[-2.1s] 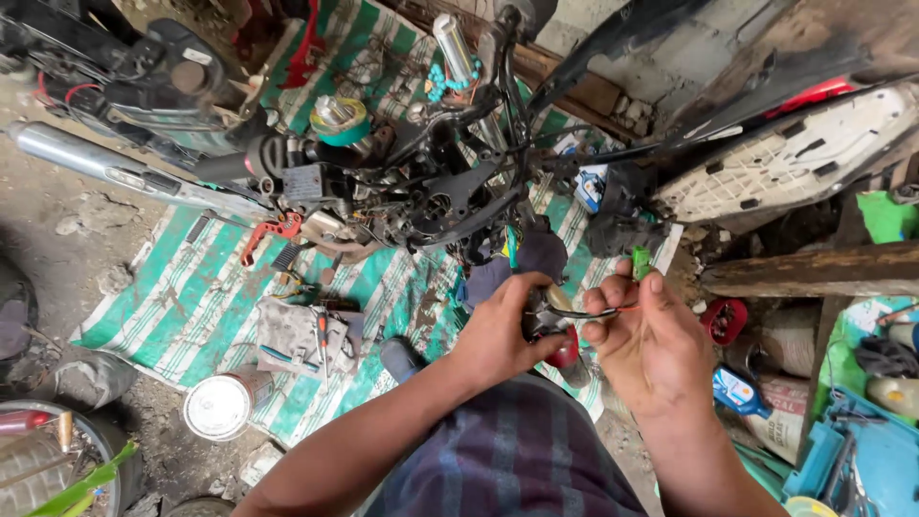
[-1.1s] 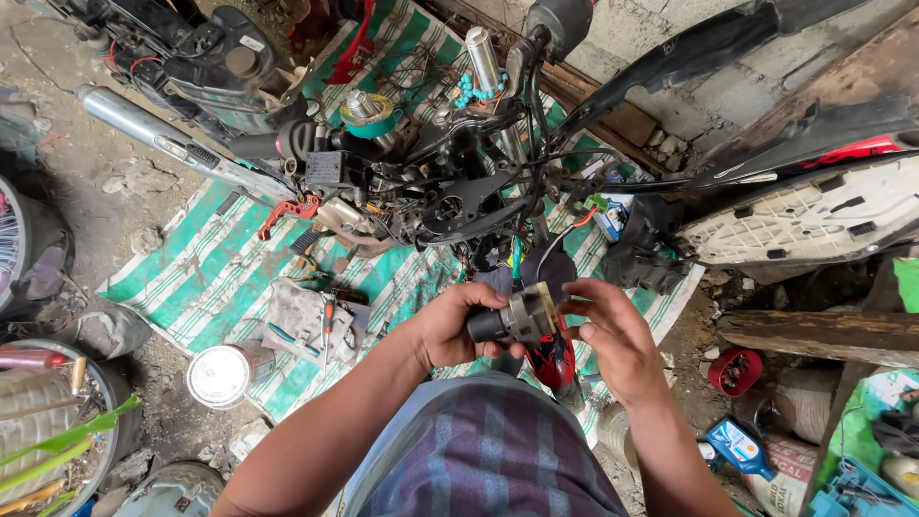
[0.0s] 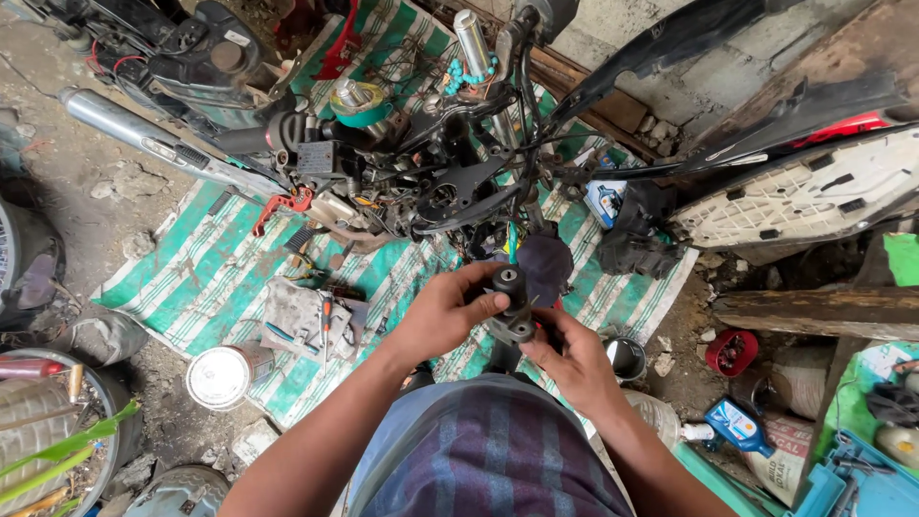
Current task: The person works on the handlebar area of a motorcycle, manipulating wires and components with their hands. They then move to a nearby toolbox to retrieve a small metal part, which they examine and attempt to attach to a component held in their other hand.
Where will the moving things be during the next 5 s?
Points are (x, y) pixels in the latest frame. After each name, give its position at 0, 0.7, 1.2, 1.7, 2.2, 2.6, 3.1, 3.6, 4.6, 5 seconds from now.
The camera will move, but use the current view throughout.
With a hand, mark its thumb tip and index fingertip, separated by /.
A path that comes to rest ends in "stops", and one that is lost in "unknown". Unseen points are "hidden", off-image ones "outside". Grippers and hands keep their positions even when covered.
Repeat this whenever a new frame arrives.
black and grey ignition switch with wire lead: (510, 304) (550, 310) (507, 306) (518, 313) (542, 277) (549, 285) (519, 303) (478, 339) (498, 357) (503, 360)
left hand: (506, 295)/(508, 268) (506, 310)/(515, 280) (514, 331)/(505, 273) (514, 339)/(510, 282) (438, 270)/(444, 262) (489, 300)/(486, 255) (520, 346)/(514, 264) (481, 376)/(481, 307) (492, 379)/(490, 384) (503, 391)/(493, 400)
right hand: (522, 339)/(523, 315) (548, 330)/(536, 307) (522, 348)/(520, 290) (526, 341)/(519, 297) (533, 310)/(517, 257) (554, 308)/(524, 267) (545, 324)/(518, 285) (542, 364)/(517, 321) (537, 356)/(544, 326) (546, 362)/(541, 340)

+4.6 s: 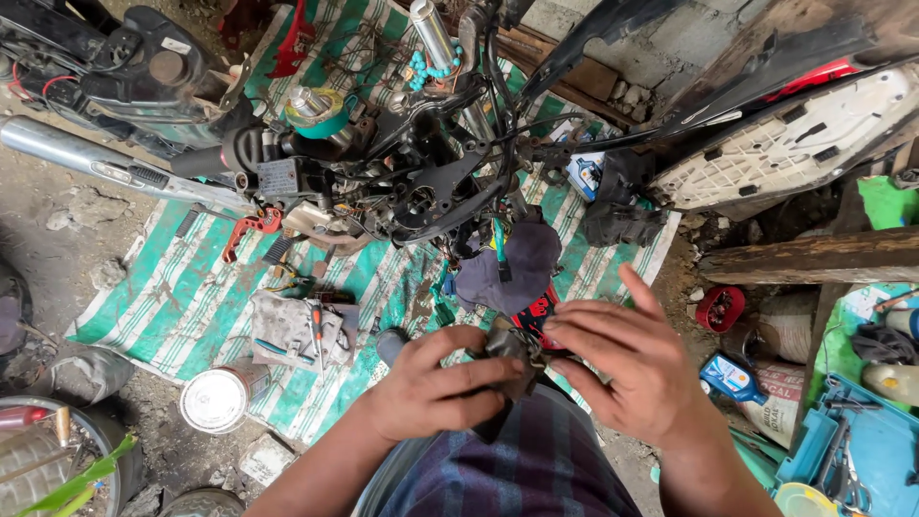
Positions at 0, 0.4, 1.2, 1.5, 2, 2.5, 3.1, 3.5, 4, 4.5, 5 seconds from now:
black and grey ignition switch with wire lead: (503, 371) (508, 372) (510, 324) (500, 303) (504, 320) (518, 307) (493, 264) (569, 250) (584, 263) (591, 281) (542, 248)
left hand: (499, 394)/(498, 400) (512, 405)/(502, 418) (514, 351)/(507, 292) (513, 336)/(486, 281) (498, 343)/(508, 296) (489, 329)/(509, 284) (470, 285)/(461, 266) (516, 278)/(474, 219) (519, 235)/(495, 228) (463, 243)/(448, 215) (488, 239)/(470, 217)
right hand: (543, 364)/(546, 332) (552, 368)/(544, 344) (526, 365)/(528, 293) (518, 336)/(512, 296) (517, 354)/(510, 281) (528, 323)/(532, 269) (507, 271)/(514, 274) (584, 253)/(591, 259) (595, 266)/(598, 264) (600, 293)/(599, 275) (552, 263)/(550, 241)

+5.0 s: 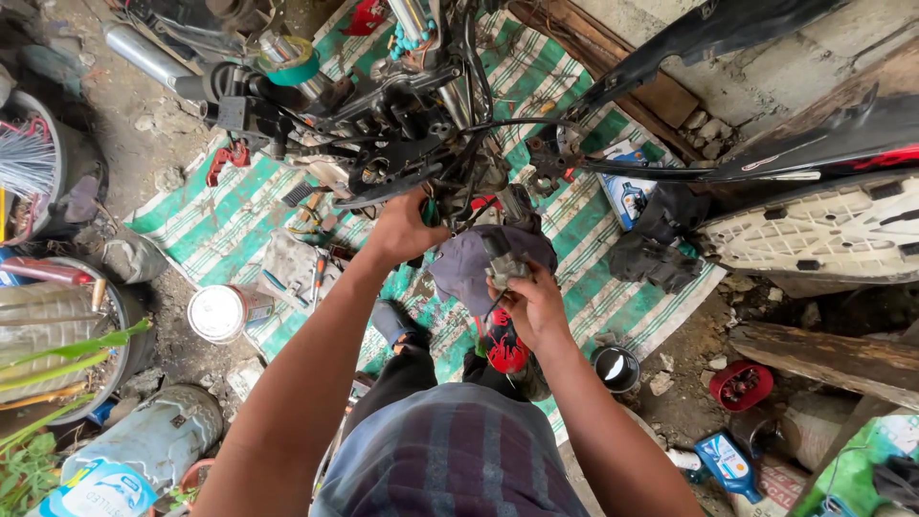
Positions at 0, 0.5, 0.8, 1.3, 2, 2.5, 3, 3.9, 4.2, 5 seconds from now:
black and grey ignition switch with wire lead: (504, 260) (472, 206) (466, 196) (469, 195) (497, 254) (496, 236) (463, 208) (490, 215) hidden hidden
motorcycle handlebar and steering assembly: (370, 89) (363, 86) (367, 85) (370, 90) (369, 100) (365, 110) (370, 103) (382, 105) (434, 128) (387, 80)
left hand: (446, 235)/(437, 209) (459, 230)/(443, 214) (463, 225)/(447, 202) (459, 229)/(450, 199) (461, 226)/(456, 176) (469, 242)/(451, 206) (445, 237)/(429, 208) (464, 244)/(450, 203) (318, 271)/(333, 265) (231, 92)/(244, 143)
right hand: (506, 278)/(518, 256) (473, 212)/(490, 194) (458, 204)/(466, 188) (458, 200)/(469, 178) (508, 270)/(523, 250) (502, 260)/(527, 238) (450, 215)/(470, 195) (485, 236)/(505, 216) (490, 276)/(504, 235) (502, 169)/(499, 162)

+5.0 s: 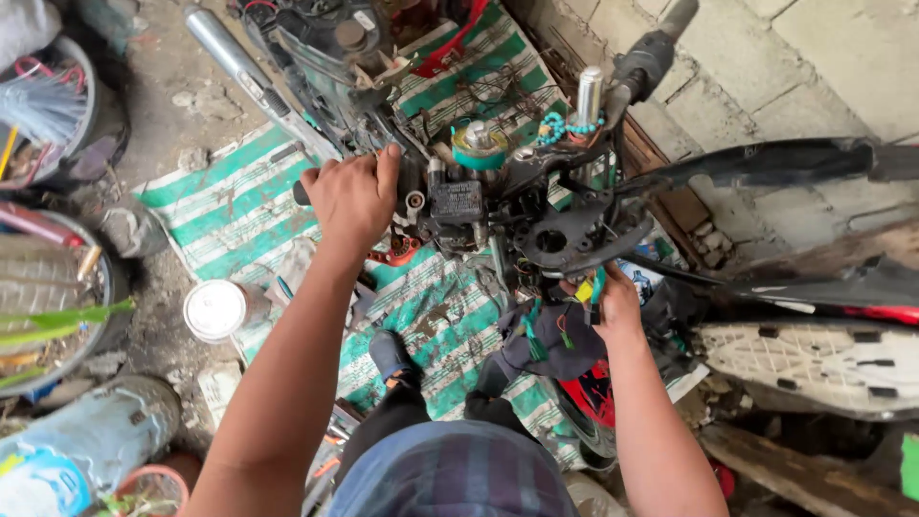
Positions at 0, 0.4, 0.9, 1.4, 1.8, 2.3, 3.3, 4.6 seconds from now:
black and grey ignition switch with wire lead: hidden hidden hidden (604, 263) (671, 233) (687, 159) (647, 150) (622, 162)
motorcycle handlebar and steering assembly: (520, 165) (526, 160) (529, 168) (519, 167) (557, 160) (562, 157) (492, 169) (471, 171)
left hand: (398, 149)/(377, 189) (449, 193)/(397, 188) (474, 247)/(409, 178) (423, 181)/(381, 157) (527, 185)/(504, 165) (597, 280)/(589, 250) (592, 173)/(573, 170) (575, 189)/(551, 183)
right hand: (593, 262)/(590, 255) (606, 238)/(595, 231) (584, 250)/(572, 238) (613, 254)/(604, 242) (688, 219)/(666, 212) (701, 139)/(667, 133) (648, 108)/(642, 101) (609, 133)/(608, 129)

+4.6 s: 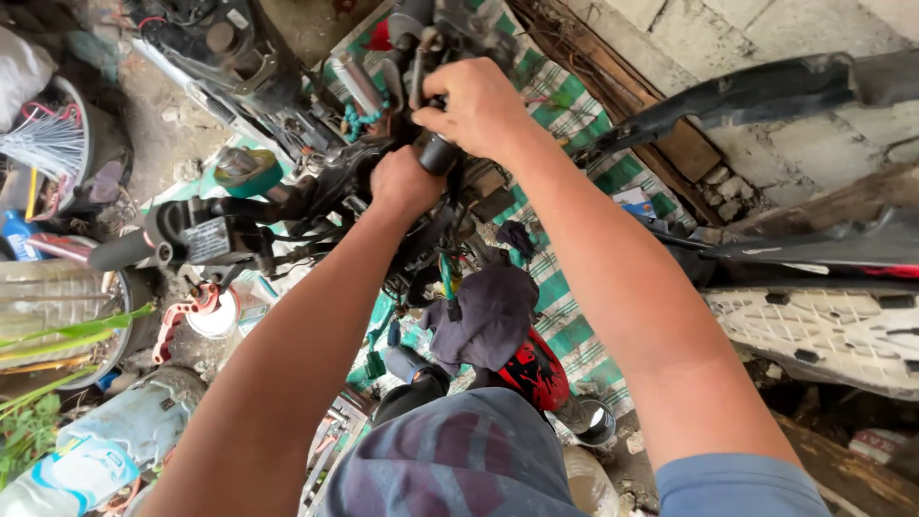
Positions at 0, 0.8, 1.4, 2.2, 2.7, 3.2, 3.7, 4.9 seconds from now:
black and grey ignition switch with wire lead: (442, 149) (464, 167) (485, 152) (486, 148) (505, 141) (573, 223) (496, 378) (421, 356)
left hand: (442, 176)/(423, 170) (447, 196)/(453, 189) (450, 190)/(458, 152) (416, 169)/(438, 142) (218, 325)/(160, 315) (323, 353)/(312, 342) (346, 294)/(344, 253) (291, 233)/(293, 238)
right hand: (412, 120)/(418, 113) (441, 130)/(447, 132) (460, 117)/(466, 114) (465, 117)/(477, 105) (476, 112)/(491, 110) (557, 192)/(536, 177) (475, 355)/(456, 296) (399, 346)/(416, 266)

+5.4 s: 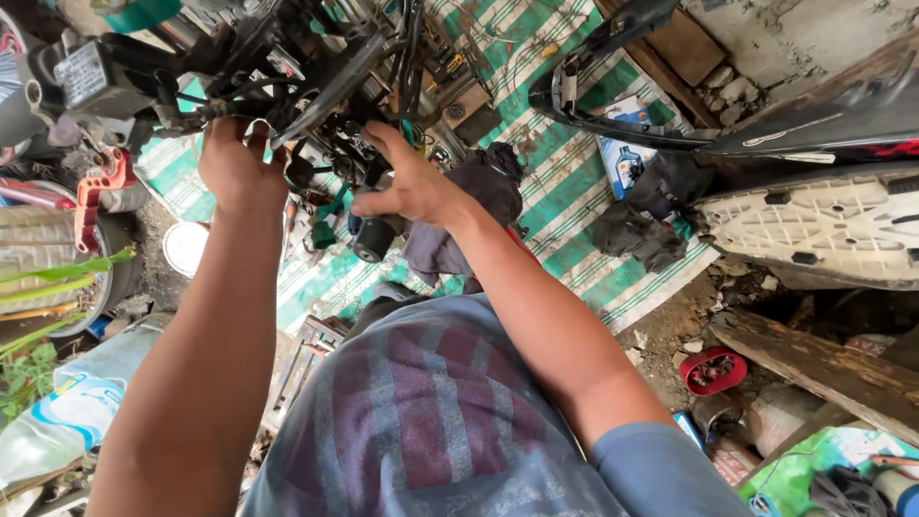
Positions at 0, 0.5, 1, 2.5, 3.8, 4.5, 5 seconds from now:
black and grey ignition switch with wire lead: (376, 233) (358, 204) (379, 196) (403, 174) (364, 166) (375, 178) (401, 175)
motorcycle handlebar and steering assembly: (244, 36) (261, 18) (273, 2) (325, 9) (314, 10) (306, 15) (266, 12)
left hand: (230, 118)/(232, 114) (248, 118)/(248, 137) (280, 116)/(265, 115) (329, 115)/(327, 115) (306, 111)/(338, 115) (319, 137)/(312, 118) (257, 123)/(281, 132)
right hand: (352, 213)/(369, 122) (324, 179)/(331, 112) (365, 188)/(356, 116) (374, 150)/(357, 105) (348, 123)/(351, 80) (348, 154)/(336, 105) (393, 139)/(384, 99)

